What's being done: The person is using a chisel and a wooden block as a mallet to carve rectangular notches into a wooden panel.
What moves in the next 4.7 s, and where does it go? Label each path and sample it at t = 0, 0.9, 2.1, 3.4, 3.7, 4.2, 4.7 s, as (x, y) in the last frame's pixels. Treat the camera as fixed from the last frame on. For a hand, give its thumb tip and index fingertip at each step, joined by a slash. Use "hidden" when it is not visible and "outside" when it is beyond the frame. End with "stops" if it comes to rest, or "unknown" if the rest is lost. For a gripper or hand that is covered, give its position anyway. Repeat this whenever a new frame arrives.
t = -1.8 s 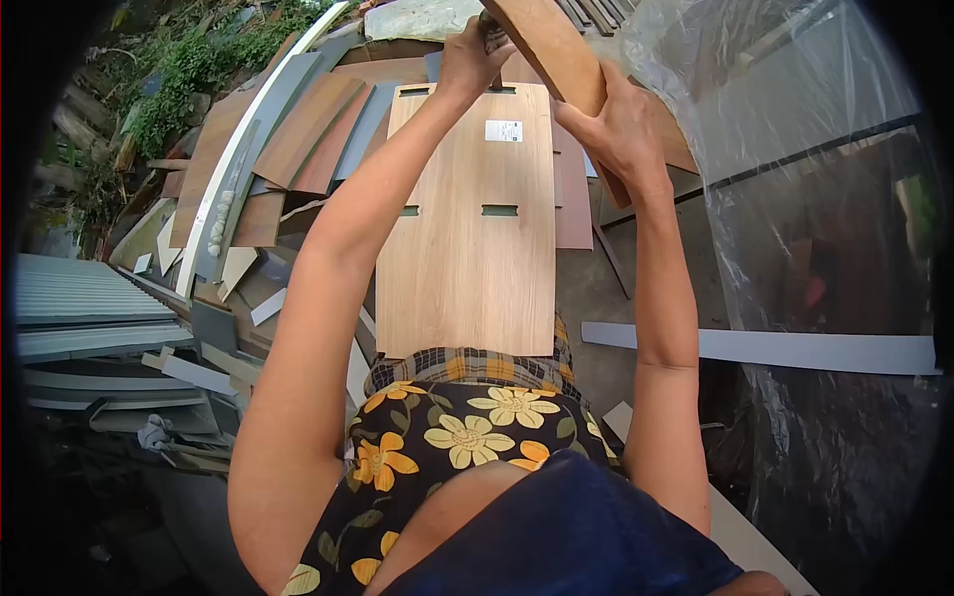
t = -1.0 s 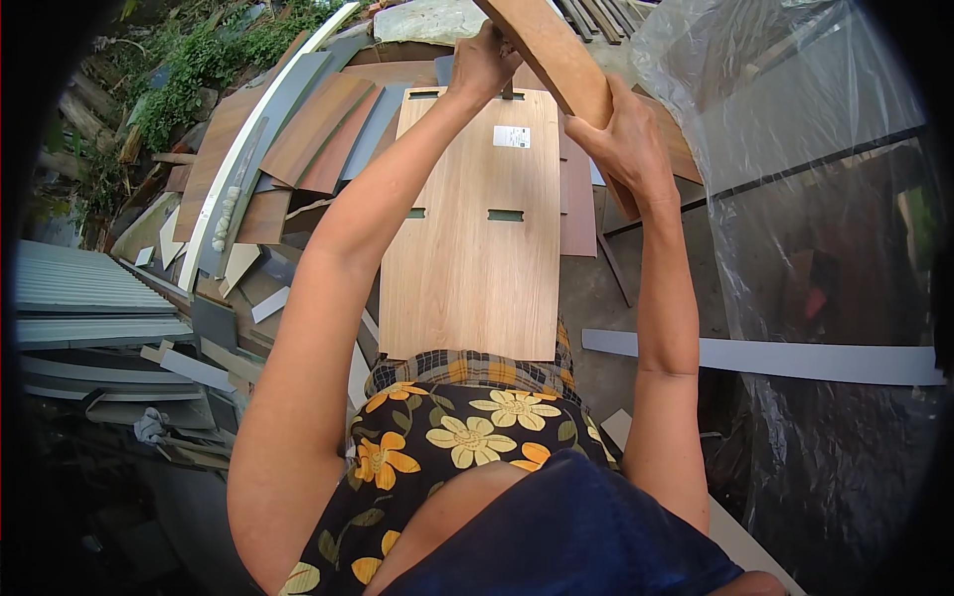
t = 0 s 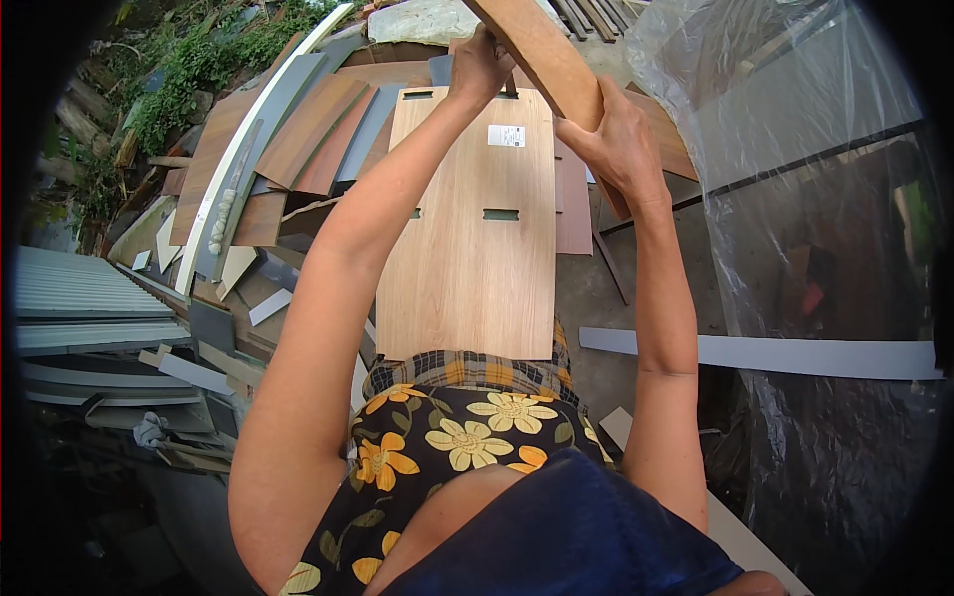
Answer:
wooden-handled chisel: (501, 54) (488, 61) (497, 52) (409, 211) (426, 244) (453, 246) (461, 246)
long wooden block: (558, 67) (538, 64) (556, 59) (491, 162) (486, 164) (502, 188) (502, 188)
left hand: (519, 50)/(499, 33) (494, 44)/(481, 30) (513, 45)/(496, 33) (367, 173)/(377, 179) (401, 195)/(405, 200) (451, 222)/(446, 225) (468, 231)/(461, 233)
right hand: (565, 128)/(595, 91) (550, 130)/(576, 94) (563, 119)/(589, 88) (494, 219)/(526, 192) (470, 220)/(506, 179) (455, 281)/(465, 240) (457, 280)/(470, 252)

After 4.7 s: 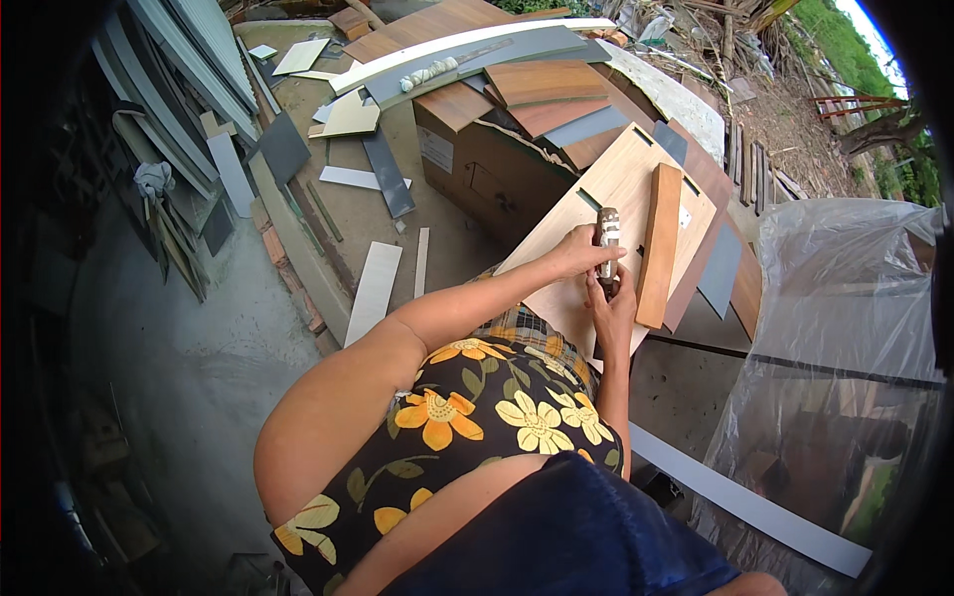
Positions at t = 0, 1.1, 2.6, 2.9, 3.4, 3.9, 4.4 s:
wooden-handled chisel: (608, 256) (604, 269) (524, 218) (524, 219) (530, 220) stops
long wooden block: (659, 244) (659, 244) (664, 232) (708, 246) (736, 269) stops
left hand: (622, 250)/(610, 248) (613, 265)/(599, 266) (539, 236)/(527, 230) stops
right hand: (591, 276)/(608, 265) (587, 286)/(605, 275) (625, 293)/(661, 282) (663, 293)/(691, 293) (704, 298)/(726, 305) (638, 325)/(643, 322) (647, 325)/(632, 328)

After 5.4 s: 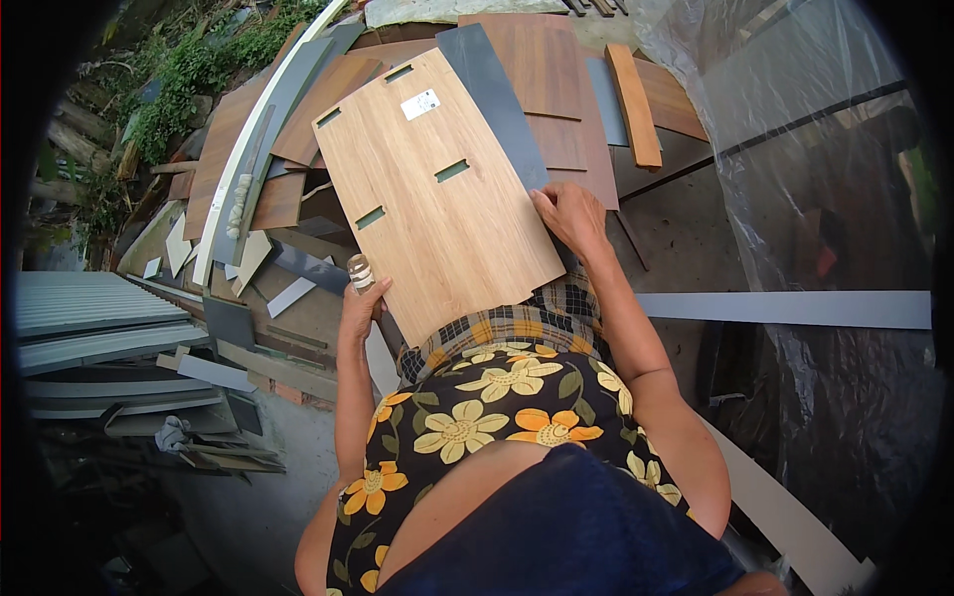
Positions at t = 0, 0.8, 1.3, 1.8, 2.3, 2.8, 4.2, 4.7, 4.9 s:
wooden-handled chisel: (364, 283) (368, 286) (369, 290) (369, 289) (366, 288) (368, 286) (411, 245) (334, 224) (332, 204)
light wooden panel with notches: (431, 194) (437, 191) (434, 191) (439, 195) (440, 192) (439, 191) (507, 197) stops
dark gray laminate strip: (498, 107) (512, 127) (551, 134) (657, 113) (680, 125) (678, 92) (679, 118) stops
left hand: (388, 278)/(384, 278) (388, 278)/(384, 273) (388, 278)/(385, 274) (391, 279)/(386, 271) (388, 280)/(385, 279) (389, 278)/(385, 275) (437, 252)/(429, 248) (368, 213)/(354, 199) (338, 194)/(320, 157)
right hand: (533, 197)/(546, 200) (542, 203)/(557, 203) (585, 192)/(590, 188) (678, 164)/(684, 162) (694, 158)/(696, 159) (666, 131)/(667, 125) (586, 210)/(596, 218) (630, 143)/(660, 135) (623, 142)/(656, 134)

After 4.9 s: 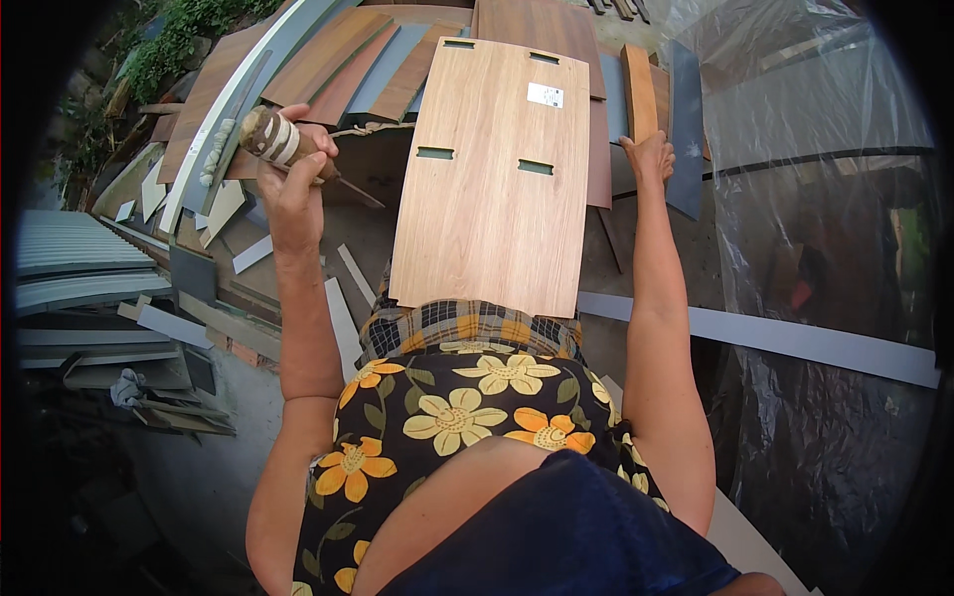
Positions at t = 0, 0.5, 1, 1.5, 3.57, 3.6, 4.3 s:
wooden-handled chisel: (313, 158) (440, 92) (552, 95) (568, 103) (565, 112) (566, 112) (553, 106)
long wooden block: (642, 104) (698, 102) (737, 156) (731, 161) (646, 184) stops
left hand: (321, 148)/(308, 106) (444, 97)/(431, 53) (574, 104)/(571, 89) (581, 118)/(584, 103) (583, 134)/(583, 118) (580, 134)/(580, 119) (582, 119)/(581, 96)
right hand: (623, 141)/(658, 139) (676, 149)/(687, 143) (672, 206)/(694, 180) (666, 224)/(693, 195) (623, 275)/(668, 208) stops

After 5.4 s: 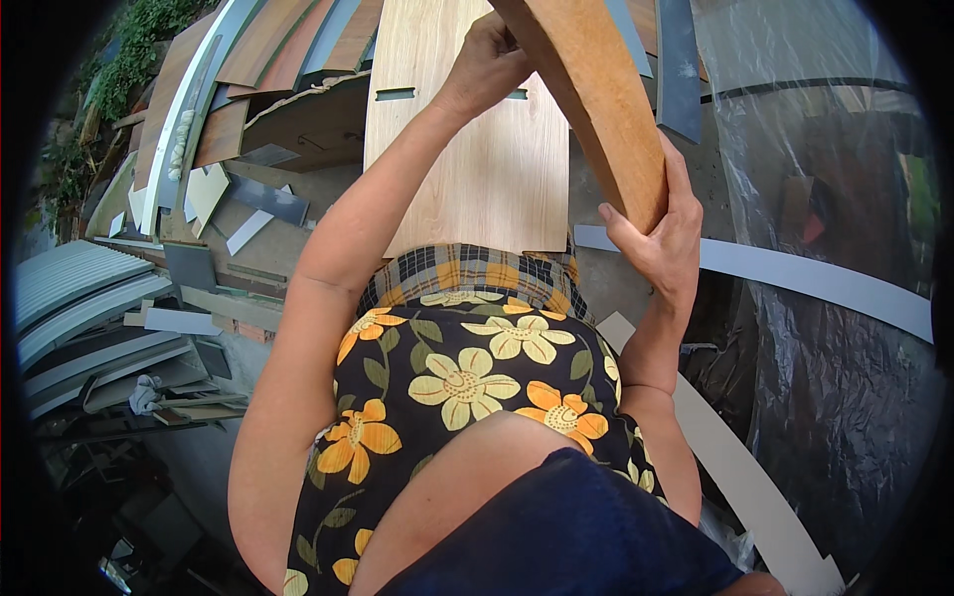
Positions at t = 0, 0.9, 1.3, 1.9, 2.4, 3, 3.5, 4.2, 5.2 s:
wooden-handled chisel: (507, 39) (504, 32) (503, 24) (511, 27) (528, 30) (429, 24) (349, 56) (359, 55) (354, 68)
long wooden block: (593, 86) (594, 87) (603, 94) (623, 90) (660, 85) (662, 79) (577, 62) (455, 66) (427, 71)
left hand: (542, 49)/(540, 34) (547, 31)/(547, 28) (539, 17)/(537, 15) (539, 35)/(533, 22) (545, 39)/(541, 33) outside (363, 38)/(356, 35) (400, 46)/(397, 51) (378, 52)/(380, 50)
right hand: (605, 209)/(642, 127) (604, 196)/(642, 117) (608, 214)/(644, 129) (611, 203)/(656, 124) (626, 196)/(675, 125) (628, 193)/(679, 133) (574, 188)/(616, 109) (510, 178)/(518, 85) (493, 180)/(496, 93)

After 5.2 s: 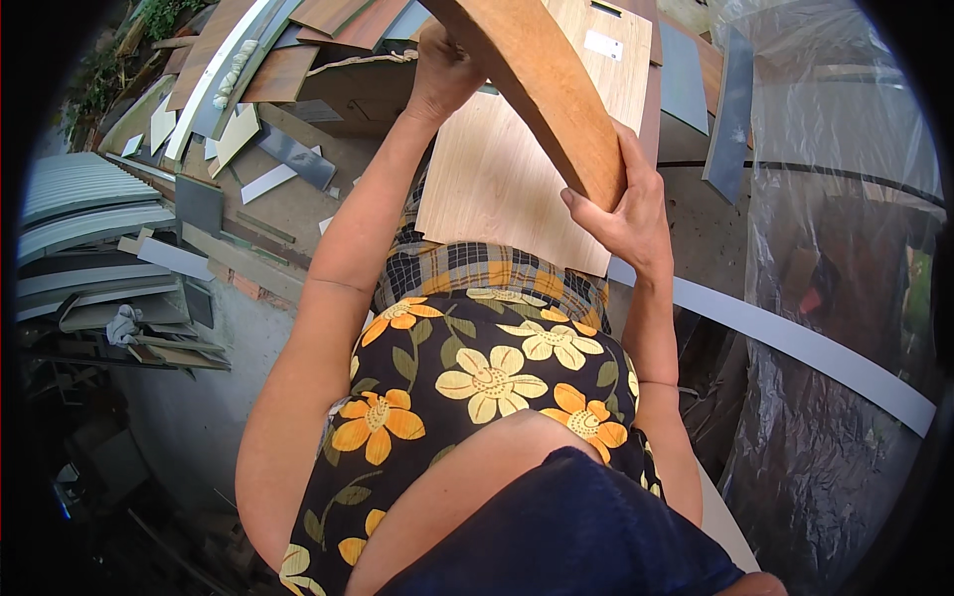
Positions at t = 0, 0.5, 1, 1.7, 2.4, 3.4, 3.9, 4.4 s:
wooden-handled chisel: (455, 48) (451, 40) (456, 24) (472, 25) (471, 19) (481, 31) (490, 33) outside
long wooden block: (543, 77) (545, 78) (569, 84) (578, 86) (579, 80) (592, 81) (584, 82) (655, 49)
left hand: (484, 41)/(484, 40) (479, 34)/(475, 32) (477, 25)/(478, 26) (510, 27)/(504, 8) (494, 13)/(489, 20) (507, 24)/(503, 30) (520, 37)/(519, 37) outside
right hand: (575, 198)/(599, 119) (574, 195)/(600, 117) (589, 203)/(618, 124) (593, 201)/(625, 120) (588, 189)/(620, 123) (593, 192)/(628, 117) (595, 197)/(629, 122) (638, 184)/(678, 130)

